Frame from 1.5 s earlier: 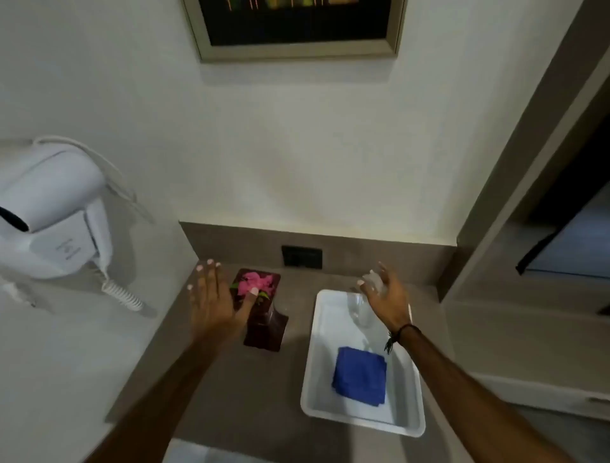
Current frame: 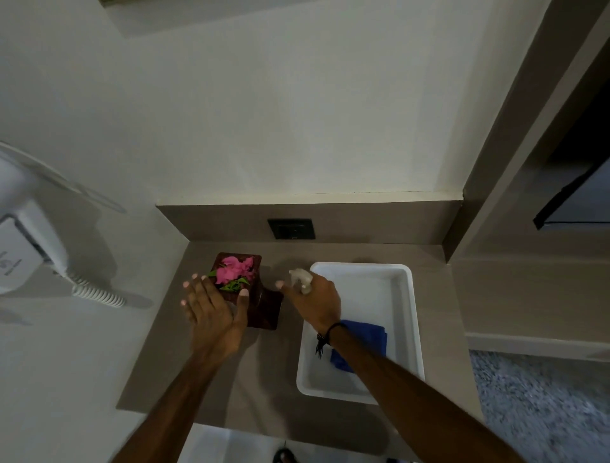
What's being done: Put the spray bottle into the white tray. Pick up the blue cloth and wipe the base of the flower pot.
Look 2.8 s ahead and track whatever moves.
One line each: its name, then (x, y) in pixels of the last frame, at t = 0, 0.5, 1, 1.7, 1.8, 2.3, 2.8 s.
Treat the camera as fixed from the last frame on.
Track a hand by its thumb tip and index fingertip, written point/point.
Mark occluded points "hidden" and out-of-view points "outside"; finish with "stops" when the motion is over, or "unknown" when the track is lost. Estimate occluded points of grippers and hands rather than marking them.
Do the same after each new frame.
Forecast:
clear spray bottle: (303, 285) (348, 276) (347, 282) stops
blue cloth: (362, 344) (362, 344) (362, 344) (344, 331) (338, 334) (271, 286) (260, 301)
right hand: (281, 281)/(293, 290) (336, 258)/(334, 265) (345, 327)/(360, 304) (343, 336)/(345, 330) (334, 325)/(335, 322) (265, 295)/(260, 289) (253, 318)/(263, 291)

